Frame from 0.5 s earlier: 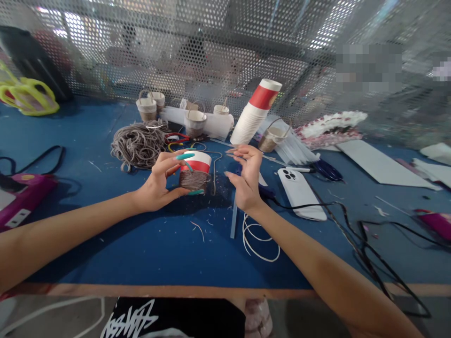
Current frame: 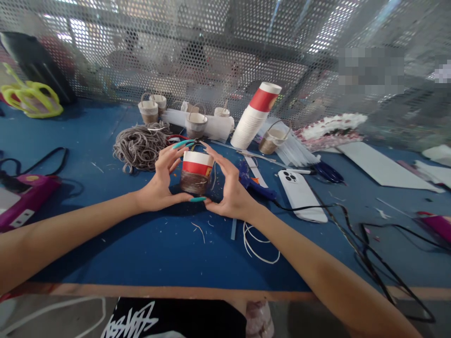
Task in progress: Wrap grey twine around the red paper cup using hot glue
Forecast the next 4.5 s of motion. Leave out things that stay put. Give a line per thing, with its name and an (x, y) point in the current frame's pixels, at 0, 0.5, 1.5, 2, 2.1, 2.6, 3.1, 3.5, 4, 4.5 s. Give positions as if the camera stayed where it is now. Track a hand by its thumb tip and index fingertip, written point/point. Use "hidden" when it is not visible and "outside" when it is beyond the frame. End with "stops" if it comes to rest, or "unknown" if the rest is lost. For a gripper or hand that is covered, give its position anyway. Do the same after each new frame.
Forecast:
red and white paper cup wrapped in twine: (197, 174) (194, 175) (189, 166) (167, 146) (159, 139) (181, 156) (184, 160) (189, 164) (194, 171) (194, 172)
blue hot glue gun: (255, 187) (255, 187) (255, 187) (255, 187) (255, 187) (247, 183) (260, 159) (250, 170) (241, 184) (242, 185)
grey twine strand: (214, 178) (209, 181) (206, 170) (198, 186) (190, 194) stops
left hand: (192, 203)/(175, 153) (193, 203)/(170, 148) (193, 189)/(174, 142) unknown
right hand: (203, 195)/(211, 155) (202, 198)/(208, 189) (211, 183)/(220, 165) (220, 206)/(221, 204) (245, 168)/(254, 150) (256, 197)/(251, 181) (250, 167)/(255, 172) (237, 178)/(239, 193) (222, 193)/(228, 199) (223, 192)/(229, 201)

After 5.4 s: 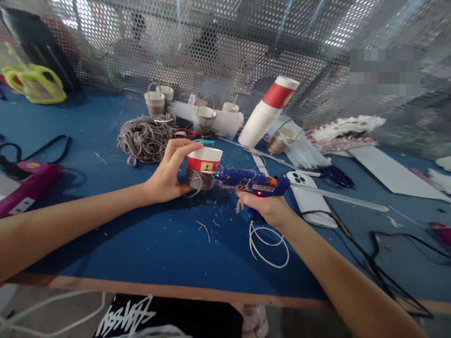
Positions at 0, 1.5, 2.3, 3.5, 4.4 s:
red and white paper cup wrapped in twine: (203, 168) (200, 165) (200, 164) (198, 163) (196, 161)
blue hot glue gun: (254, 184) (260, 182) (264, 181) (267, 179) (270, 178)
left hand: (198, 181)/(203, 146) (197, 188)/(192, 138) (198, 190)/(191, 141) (197, 193)/(188, 139) (195, 195)/(184, 138)
right hand: (232, 192)/(240, 200) (239, 190)/(243, 196) (241, 189)/(247, 194) (243, 189)/(249, 196) (246, 189)/(253, 195)

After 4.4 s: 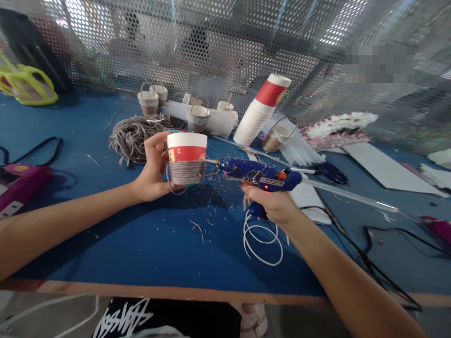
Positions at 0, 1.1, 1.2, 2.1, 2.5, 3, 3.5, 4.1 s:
red and white paper cup wrapped in twine: (187, 160) (185, 158) (184, 158) (185, 159) (189, 164) (194, 177) stops
blue hot glue gun: (261, 176) (257, 176) (254, 175) (242, 167) stops
grey twine strand: (174, 191) (174, 191) (174, 191) (191, 178) (203, 174) (215, 188) (212, 186) (217, 184)
left hand: (188, 194)/(174, 137) (185, 191)/(171, 137) (186, 191)/(170, 134) (193, 177)/(176, 129) (192, 182)/(183, 132) (189, 202)/(190, 135) (186, 205)/(191, 135) (185, 204)/(190, 136)
right hand: (238, 187)/(246, 193) (238, 186)/(246, 193) (237, 182)/(242, 189) (185, 194)/(211, 183) (208, 182)/(222, 173) (206, 213)/(209, 181) (209, 211)/(205, 192) (212, 207)/(213, 183)

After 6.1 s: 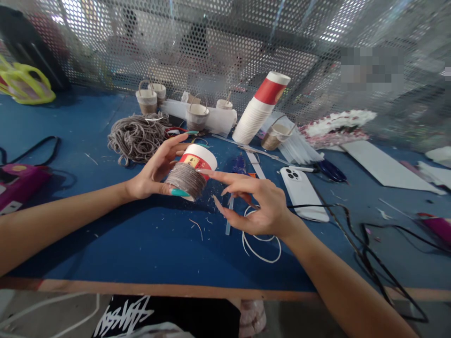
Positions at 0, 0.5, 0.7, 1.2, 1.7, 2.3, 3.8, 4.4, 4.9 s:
red and white paper cup wrapped in twine: (192, 171) (191, 167) (190, 166) (187, 161) (185, 157) (185, 157) (183, 153) (181, 151) (189, 166)
grey twine strand: (215, 180) (216, 178) (215, 176) (216, 175) (217, 171) (212, 172) (204, 175) (201, 184) (213, 192)
left hand: (176, 196)/(188, 136) (173, 191)/(187, 135) (172, 189)/(185, 133) (170, 183)/(181, 134) (164, 180)/(180, 132) (166, 178)/(180, 131) (164, 161)/(177, 135) (164, 157)/(179, 136) (172, 177)/(190, 139)
right hand: (219, 203)/(224, 199) (223, 201)/(226, 196) (223, 201)/(227, 195) (225, 199)/(228, 194) (226, 200)/(228, 188) (226, 199)/(224, 193) (215, 210)/(212, 197) (216, 204)/(222, 195) (215, 211)/(222, 187)

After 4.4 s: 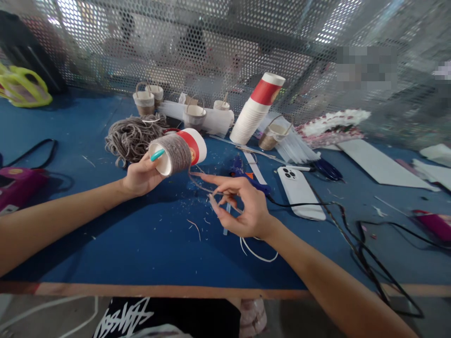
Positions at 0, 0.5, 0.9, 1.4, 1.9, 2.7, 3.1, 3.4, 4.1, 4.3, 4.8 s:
red and white paper cup wrapped in twine: (178, 152) (186, 167) (185, 163) (182, 157) (176, 144) (179, 145) (186, 153) (186, 153) (187, 152) stops
grey twine strand: (198, 184) (210, 192) (207, 186) (204, 180) (193, 172) (199, 175) (195, 191) stops
left hand: (161, 158)/(176, 137) (169, 178)/(187, 140) (169, 174)/(181, 135) (164, 164)/(176, 132) (159, 147)/(172, 133) (159, 141)/(188, 146) (167, 151)/(192, 153) (167, 148)/(185, 149) (168, 141)/(188, 149) stops
right hand: (213, 204)/(219, 195) (212, 211)/(217, 188) (212, 211)/(215, 194) (208, 211)/(211, 192) (205, 211)/(207, 197) (208, 214)/(209, 188) (201, 216)/(212, 196) (204, 215)/(213, 200) (196, 214)/(206, 201) (197, 212)/(207, 202) (196, 213)/(204, 205)

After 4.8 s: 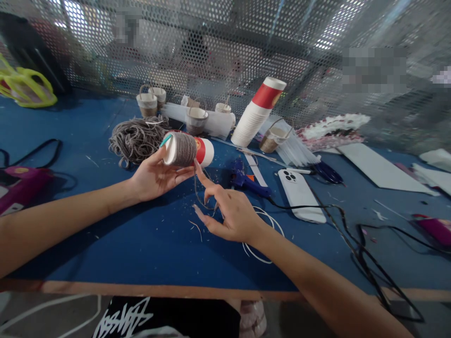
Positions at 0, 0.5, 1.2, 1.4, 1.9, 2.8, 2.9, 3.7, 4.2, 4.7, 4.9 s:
red and white paper cup wrapped in twine: (188, 150) (191, 153) (187, 150) (189, 151) (190, 155) (189, 152) (190, 153) (191, 156) (204, 173) (199, 174) (198, 174)
grey twine strand: (196, 190) (198, 193) (198, 190) (192, 190) (189, 201) (209, 182) (211, 182) (219, 193) stops
left hand: (169, 143)/(189, 154) (169, 144)/(196, 153) (170, 141)/(192, 153) (171, 144)/(195, 153) (173, 148)/(190, 150) (171, 145)/(195, 152) (171, 148)/(195, 152) (175, 152)/(194, 149) (194, 204)/(197, 141) (195, 195)/(193, 149) (195, 196)/(192, 151)
right hand: (198, 214)/(206, 206) (218, 203)/(224, 191) (200, 211)/(208, 204) (208, 211)/(209, 206) (211, 210)/(215, 199) (218, 207)/(227, 197) (214, 209)/(222, 196) (214, 193)/(232, 173) (209, 197)/(226, 152) (205, 200)/(221, 151) (206, 197)/(216, 151)

